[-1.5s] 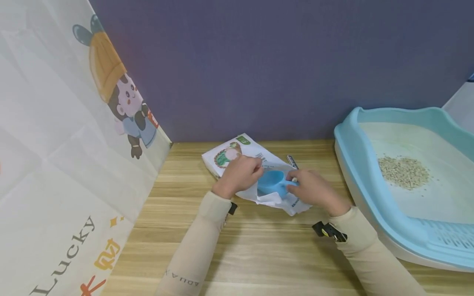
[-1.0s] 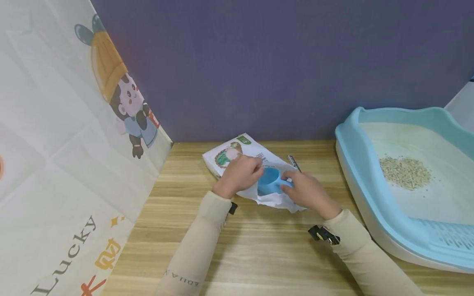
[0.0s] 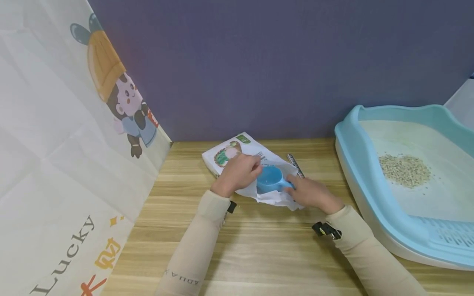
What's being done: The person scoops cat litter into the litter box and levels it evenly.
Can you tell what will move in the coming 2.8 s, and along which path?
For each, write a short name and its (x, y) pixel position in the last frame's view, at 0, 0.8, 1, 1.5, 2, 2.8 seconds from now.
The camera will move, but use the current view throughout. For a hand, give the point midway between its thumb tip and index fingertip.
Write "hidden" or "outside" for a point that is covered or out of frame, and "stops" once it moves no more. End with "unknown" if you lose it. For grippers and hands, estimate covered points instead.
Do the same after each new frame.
blue plastic scoop: (273, 180) (275, 180) (275, 180) (276, 181) (286, 180) (334, 161)
right hand: (288, 189) (292, 196) (292, 196) (296, 194) (310, 190) (370, 178)

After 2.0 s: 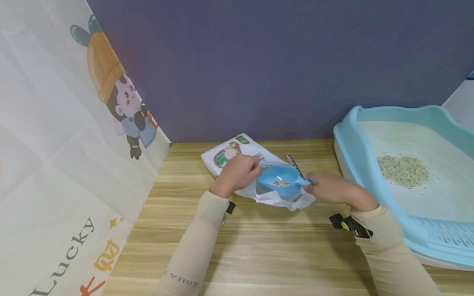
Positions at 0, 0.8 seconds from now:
blue plastic scoop: (284, 180) (332, 161)
right hand: (308, 190) (368, 178)

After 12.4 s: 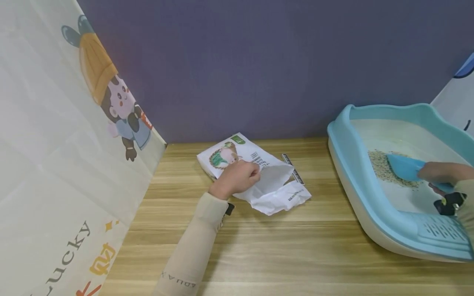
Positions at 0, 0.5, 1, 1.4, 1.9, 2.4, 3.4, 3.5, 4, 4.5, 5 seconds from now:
blue plastic scoop: hidden hidden (401, 132) (366, 122) (326, 133) (310, 151) (317, 154) stops
left hand: (256, 177) (256, 177) (257, 178) (259, 175) (261, 173) (259, 175) (259, 176) (260, 176) (259, 176) (265, 175) (264, 188)

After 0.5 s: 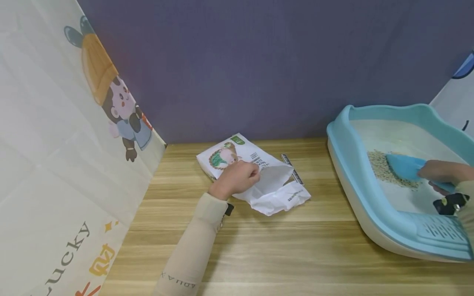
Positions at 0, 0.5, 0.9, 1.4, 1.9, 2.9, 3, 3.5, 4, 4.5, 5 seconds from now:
blue plastic scoop: hidden (400, 132) (364, 122) (325, 133) (309, 151) (316, 154) stops
left hand: (255, 177) (257, 178) (258, 176) (260, 173) (258, 175) (259, 176) (259, 176) (259, 176) (265, 176) (264, 188) (252, 187)

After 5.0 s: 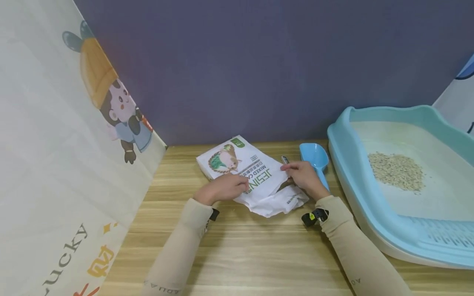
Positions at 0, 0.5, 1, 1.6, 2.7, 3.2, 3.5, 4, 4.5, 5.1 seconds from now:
white cat litter bag: (250, 173) (250, 173) (249, 170) (251, 167) (241, 169) (239, 168) stops
left hand: (248, 191) (250, 203) (242, 186) (243, 183) (227, 193) (223, 182) (217, 181) (235, 180) (246, 188) (247, 187)
right hand: (288, 170) (289, 169) (292, 170) (295, 169) (282, 182) (283, 179) (281, 180) (283, 176) (284, 176) (289, 170)

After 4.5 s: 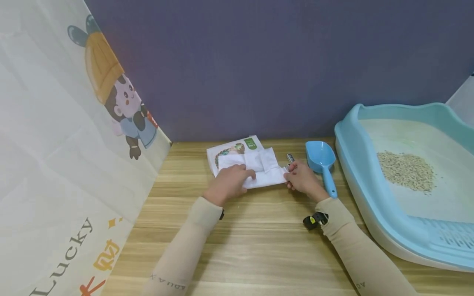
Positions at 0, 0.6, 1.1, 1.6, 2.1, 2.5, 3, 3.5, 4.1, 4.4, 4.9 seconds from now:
black and white bag clip: (291, 159) (291, 159) (291, 165) (292, 165) (293, 193) (283, 179) (288, 173) (292, 172) (272, 184) (268, 187) (268, 183)
right hand: (290, 174) (295, 168) (292, 170) (291, 173) (290, 182) (296, 183) (291, 168) (299, 171) (280, 185) (275, 188) (275, 183)

